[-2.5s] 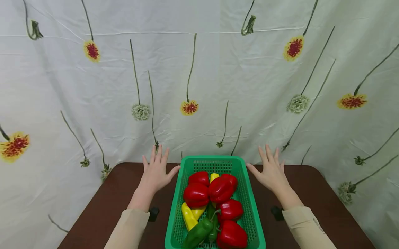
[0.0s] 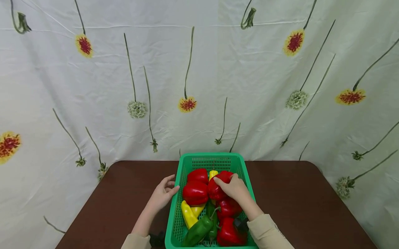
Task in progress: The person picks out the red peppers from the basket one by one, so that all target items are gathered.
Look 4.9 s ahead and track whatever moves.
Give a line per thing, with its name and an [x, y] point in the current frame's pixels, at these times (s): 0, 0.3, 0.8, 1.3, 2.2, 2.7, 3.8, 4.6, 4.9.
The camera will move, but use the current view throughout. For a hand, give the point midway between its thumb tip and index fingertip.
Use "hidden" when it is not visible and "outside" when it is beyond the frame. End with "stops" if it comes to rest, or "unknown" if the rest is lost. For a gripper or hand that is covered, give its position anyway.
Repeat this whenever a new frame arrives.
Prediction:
red bell pepper: [220, 186] [220, 186] [224, 180] [243, 162] [262, 175] [260, 180] stops
right hand: [217, 177] [216, 179] [220, 174] [240, 158] [259, 172] [257, 177] [263, 165] [223, 154] [204, 162]

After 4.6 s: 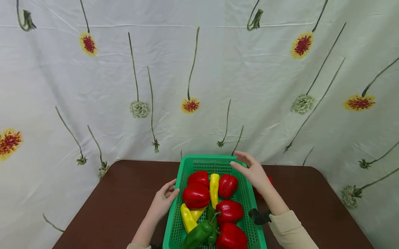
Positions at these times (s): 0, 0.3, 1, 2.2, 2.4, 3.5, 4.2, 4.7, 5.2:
red bell pepper: [196, 196] [196, 196] [196, 196] [196, 187] [201, 179] [284, 170] [286, 185] [284, 188] [283, 188]
right hand: [225, 157] [206, 165] [185, 184] [188, 179] [196, 170] [284, 166] [288, 183] [284, 185] [284, 185]

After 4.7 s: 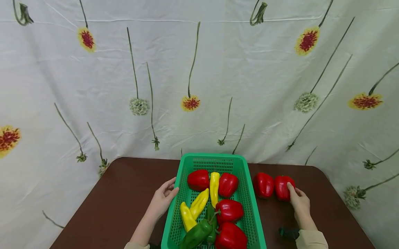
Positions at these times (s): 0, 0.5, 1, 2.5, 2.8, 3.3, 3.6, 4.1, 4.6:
right hand: [285, 185] [285, 185] [291, 178] [234, 156] [225, 160] [219, 168] [218, 171] [217, 178] [218, 178]

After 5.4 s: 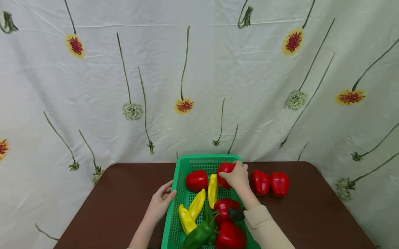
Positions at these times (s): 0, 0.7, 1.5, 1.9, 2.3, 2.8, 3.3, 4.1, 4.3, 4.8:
red bell pepper: [227, 175] [243, 173] [267, 202] [267, 208] [267, 208] stops
right hand: [220, 167] [242, 166] [265, 194] [264, 201] [264, 201] [264, 202] [269, 194] [240, 170] [228, 169] [210, 181]

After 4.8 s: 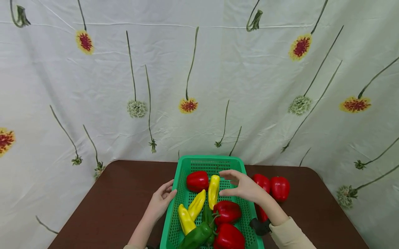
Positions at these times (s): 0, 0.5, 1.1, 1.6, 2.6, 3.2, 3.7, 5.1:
red bell pepper: [227, 212] [227, 212] [226, 211] [226, 207] [251, 167] [281, 183] [291, 200] [289, 213]
right hand: [211, 182] [207, 196] [211, 211] [211, 205] [247, 159] [279, 174] [290, 192] [287, 202]

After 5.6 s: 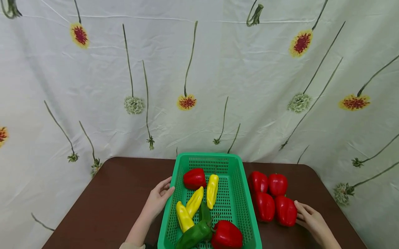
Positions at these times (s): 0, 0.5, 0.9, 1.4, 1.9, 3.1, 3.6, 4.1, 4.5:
red bell pepper: [227, 235] [227, 235] [227, 235] [227, 235] [227, 235] [227, 235] [224, 236] [225, 229] [233, 210]
right hand: [286, 202] [287, 197] [285, 184] [266, 180] [235, 198] [209, 228] [210, 235] [212, 226] [224, 206]

